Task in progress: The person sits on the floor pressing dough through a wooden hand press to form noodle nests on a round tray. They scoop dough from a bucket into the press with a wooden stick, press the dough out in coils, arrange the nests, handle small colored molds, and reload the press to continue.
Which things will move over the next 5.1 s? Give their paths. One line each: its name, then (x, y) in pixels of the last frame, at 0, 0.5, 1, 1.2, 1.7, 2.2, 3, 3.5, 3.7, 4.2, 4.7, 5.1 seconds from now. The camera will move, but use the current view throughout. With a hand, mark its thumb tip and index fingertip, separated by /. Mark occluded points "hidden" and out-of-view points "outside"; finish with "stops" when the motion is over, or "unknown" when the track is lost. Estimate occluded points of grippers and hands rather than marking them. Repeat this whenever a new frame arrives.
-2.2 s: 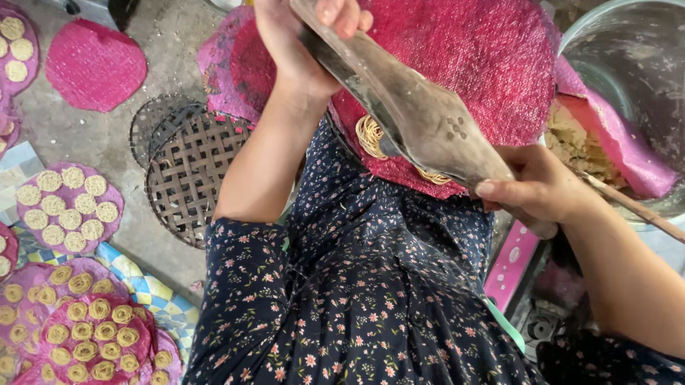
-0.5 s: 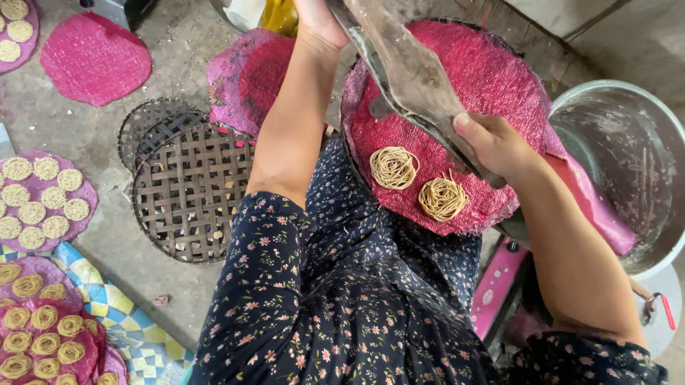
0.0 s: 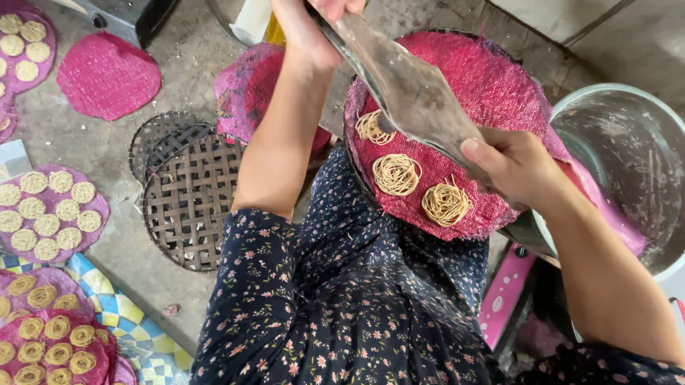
wooden press half with plunger: (417, 98) (417, 97) (442, 111) (459, 111) (533, 104) (593, 155) outside outside outside outside outside outside
wooden press half with metal cylinder: (387, 112) (385, 101) (414, 117) (437, 115) (496, 110) (545, 156) (663, 358) (630, 272) outside outside outside outside
flat wooden stick: (634, 270) (634, 270) (634, 270) (634, 270) (634, 270) (634, 270) (634, 270) (634, 270) (634, 270) (683, 249) (651, 231) (633, 224)
right hand: (465, 140)/(458, 136) (469, 149)/(469, 129) (492, 169)/(494, 147) (502, 166)/(502, 146) (558, 166)/(546, 147) (612, 226)/(580, 204) (677, 383)/outside outside outside outside/(683, 244) (653, 222)/(635, 215) (648, 221)/(634, 219)

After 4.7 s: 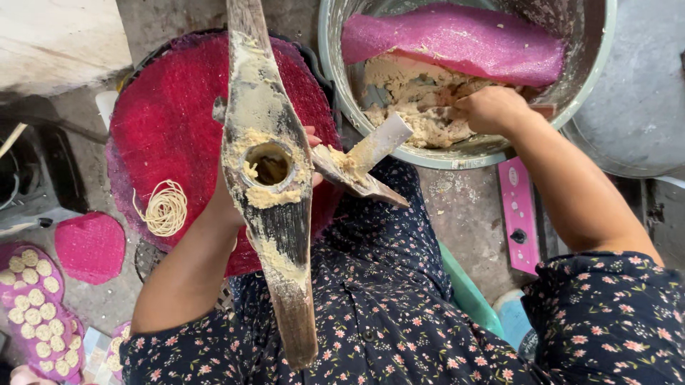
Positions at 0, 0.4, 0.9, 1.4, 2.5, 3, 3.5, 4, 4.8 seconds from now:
wooden press half with plunger: (348, 169) (343, 192) (334, 195) (333, 215) (358, 207) (345, 204) (354, 218) (330, 210) (314, 232)
wooden press half with metal cylinder: (268, 164) (257, 190) (262, 192) (257, 211) (368, 149) (343, 137) (364, 157) (285, 155) (252, 186)
flat wooden stick: (487, 111) (452, 129) (499, 131) (473, 143) (516, 208) (528, 176) (488, 215) (442, 119) (431, 137)
left hand: (311, 186)/(309, 144) (302, 210)/(299, 166) (292, 211)/(292, 162) (292, 228)/(290, 181) (334, 165)/(334, 151) (325, 154)/(320, 140) (341, 167)/(339, 152) (298, 173)/(290, 146) (278, 203)/(272, 176)
right hand: (466, 113)/(452, 113) (445, 130)/(440, 131) (464, 136)/(480, 140) (438, 148)/(444, 143) (390, 231)/(386, 214) (498, 199)/(535, 184) (380, 232)/(386, 235) (443, 133)/(440, 120) (412, 143)/(409, 140)

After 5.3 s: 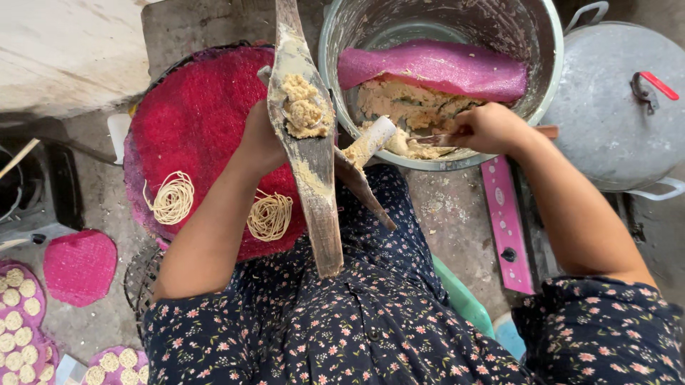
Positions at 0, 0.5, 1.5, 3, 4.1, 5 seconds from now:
wooden press half with plunger: (349, 163) (355, 166) (365, 160) (366, 166) (383, 164) (324, 184)
wooden press half with metal cylinder: (302, 112) (368, 113) (366, 93) (372, 101) (370, 90) (269, 110)
flat wooden stick: (482, 136) (500, 110) (509, 60) (484, 85) (449, 157) (481, 164)
left hand: (322, 131)/(319, 106) (358, 132)/(347, 116) (343, 107)/(345, 94) (348, 117)/(349, 106) (364, 105)/(359, 92) (290, 135)/(295, 104)
right hand: (453, 143)/(457, 135) (520, 110)/(510, 125) (471, 65)/(491, 58) (415, 117)/(418, 106) (424, 145)/(439, 141) (453, 157)/(472, 143)

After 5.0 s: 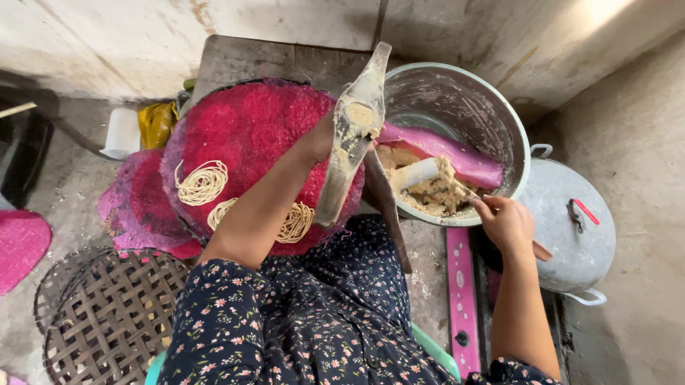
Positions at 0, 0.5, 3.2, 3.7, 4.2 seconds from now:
wooden press half with plunger: (380, 187) (350, 251) (347, 132) (339, 150) (334, 160)
wooden press half with metal cylinder: (359, 118) (257, 189) (307, 151) (298, 161) (299, 164)
flat wooden stick: (492, 212) (416, 258) hidden hidden hidden
left hand: (370, 140)/(377, 120) (285, 223)/(284, 149) unknown
right hand: (473, 201)/(486, 195) (396, 260)/(327, 251) (369, 197)/(363, 174) (366, 216)/(358, 189) (374, 229)/(370, 198)

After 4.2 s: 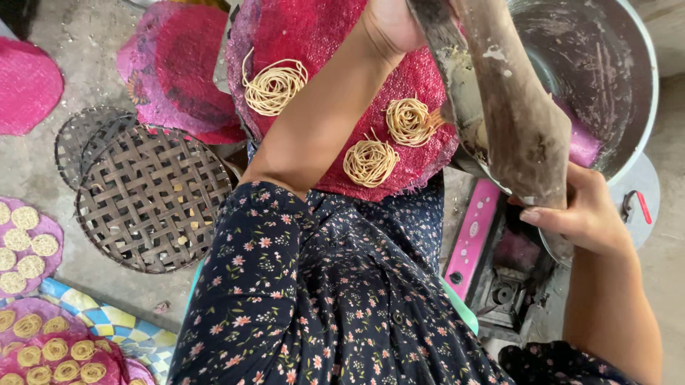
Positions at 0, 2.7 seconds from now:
wooden press half with plunger: (524, 128) (417, 95)
wooden press half with metal cylinder: (469, 118) (367, 100)
left hand: outside/(472, 0) outside
right hand: (529, 216)/(526, 175) (468, 170)/(459, 148)

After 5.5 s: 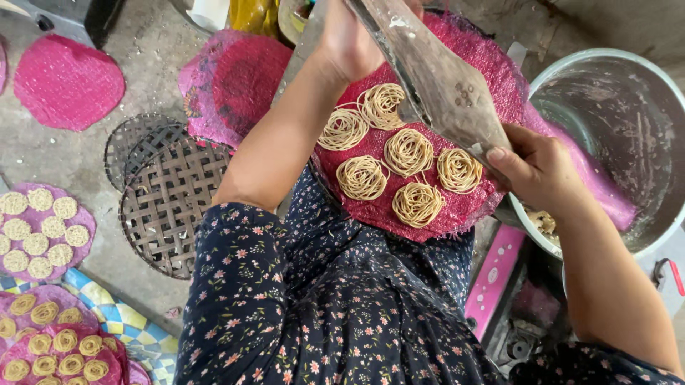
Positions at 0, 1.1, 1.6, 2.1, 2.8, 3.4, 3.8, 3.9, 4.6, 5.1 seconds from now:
wooden press half with plunger: (449, 91) (545, 183) outside outside (673, 257) (678, 207) (664, 232) (656, 239) (579, 237) (576, 247)
wooden press half with metal cylinder: (412, 105) (509, 183) (573, 305) (559, 272) (662, 212) (670, 159) (657, 182) (650, 188) (634, 213) (634, 217)
flat wooden stick: hidden (586, 271) (586, 271) (586, 271) (659, 269) (592, 204) (573, 213) (576, 221) outside outside
left hand: outside/(410, 4) (495, 192)/(489, 174) (545, 313)/(538, 291) (558, 285)/(575, 259) (660, 247)/(676, 214) (674, 192)/(675, 160) (659, 215)/(665, 184) (651, 222)/(662, 190) (612, 219)/(610, 200) (618, 225)/(612, 204)
right hand: (491, 152)/(487, 131) (561, 231)/(517, 228) (621, 374)/(652, 380) outside (648, 260)/(643, 254) (578, 203)/(567, 192) (571, 215)/(559, 206) (577, 226)/(569, 218) outside outside

